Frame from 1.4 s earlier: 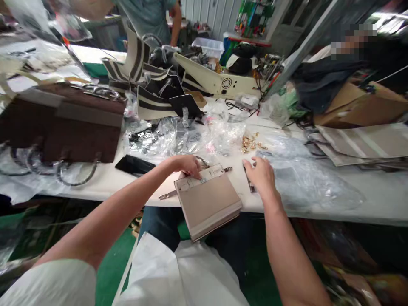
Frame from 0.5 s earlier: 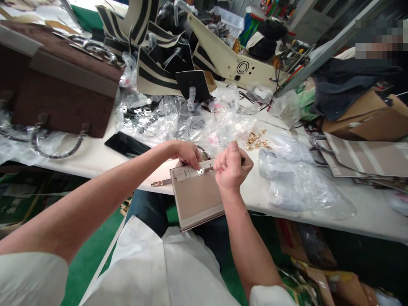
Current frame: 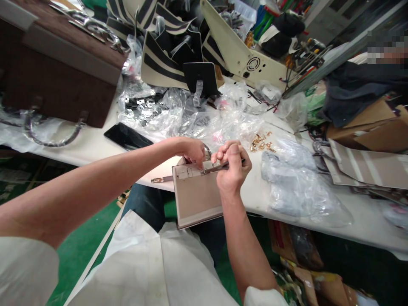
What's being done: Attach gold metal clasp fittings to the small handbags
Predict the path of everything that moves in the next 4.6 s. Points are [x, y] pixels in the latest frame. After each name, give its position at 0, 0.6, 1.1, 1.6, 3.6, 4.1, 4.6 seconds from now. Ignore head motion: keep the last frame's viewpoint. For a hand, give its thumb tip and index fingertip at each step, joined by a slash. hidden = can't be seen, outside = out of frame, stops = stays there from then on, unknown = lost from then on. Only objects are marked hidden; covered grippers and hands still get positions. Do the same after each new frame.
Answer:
left hand: [202, 173]/[201, 165] [200, 175]/[198, 166] [197, 173]/[193, 166] [200, 172]/[193, 161] unknown
right hand: [235, 146]/[227, 163] [232, 148]/[225, 170] stops

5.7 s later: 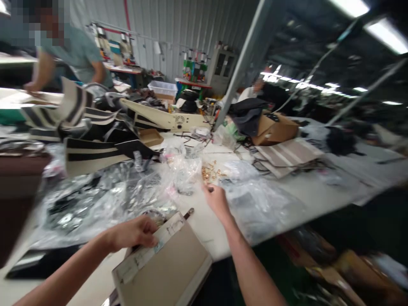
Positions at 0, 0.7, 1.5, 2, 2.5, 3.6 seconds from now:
crumpled clear plastic parts bag: [184, 172] [184, 172] [184, 172] [184, 172] [184, 172] [181, 142]
large clear plastic bag: [261, 204] [271, 207] [267, 204] [267, 207] [262, 208] [237, 213]
left hand: [162, 247]/[153, 251] [166, 245]/[164, 253] unknown
right hand: [203, 185]/[209, 196] [237, 197]/[238, 197] [233, 195]/[239, 186] [236, 187]/[238, 189] [234, 186]/[237, 186] [159, 117]/[166, 120]

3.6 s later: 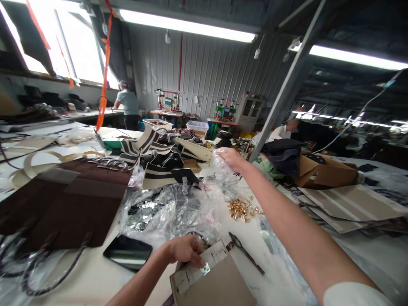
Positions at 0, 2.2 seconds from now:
beige handbag: [212, 285] [212, 252]
crumpled clear plastic parts bag: [222, 173] [170, 140]
right hand: [212, 153]/[215, 156] [167, 116]/[170, 119]

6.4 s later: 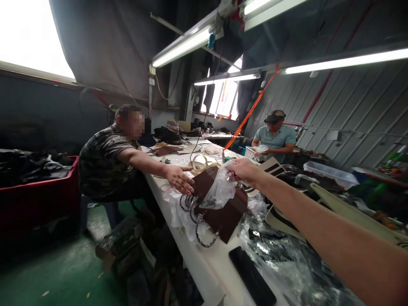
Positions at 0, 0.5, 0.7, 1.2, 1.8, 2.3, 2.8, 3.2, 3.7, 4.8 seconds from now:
left hand: [193, 179]/[184, 189] [203, 186]/[200, 187] unknown

